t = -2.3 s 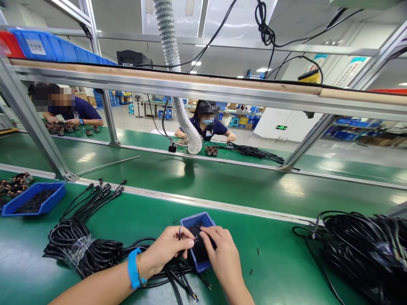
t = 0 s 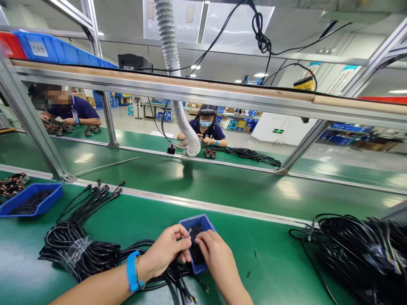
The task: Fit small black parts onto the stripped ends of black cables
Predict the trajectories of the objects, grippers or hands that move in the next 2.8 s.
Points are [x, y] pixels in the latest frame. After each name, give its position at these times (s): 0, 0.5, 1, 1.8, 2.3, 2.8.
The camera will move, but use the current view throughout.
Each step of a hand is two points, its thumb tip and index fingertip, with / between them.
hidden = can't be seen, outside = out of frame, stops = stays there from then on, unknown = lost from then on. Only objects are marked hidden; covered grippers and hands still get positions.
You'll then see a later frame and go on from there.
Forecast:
black cable with stripped wire ends: [184, 242] [189, 249] [189, 251] [190, 252] [189, 250] [190, 254]
small black sleeve: hidden [201, 240] [199, 244] [199, 245] [195, 249] [197, 249]
left hand: [196, 241]/[188, 240] [199, 251]/[192, 253] [199, 253]/[192, 255] [201, 256]/[193, 253] [199, 253]/[194, 253] [197, 258]/[193, 254]
right hand: [199, 238]/[196, 244] [205, 240]/[201, 246] [204, 243]/[201, 251] [202, 241]/[199, 243] stops

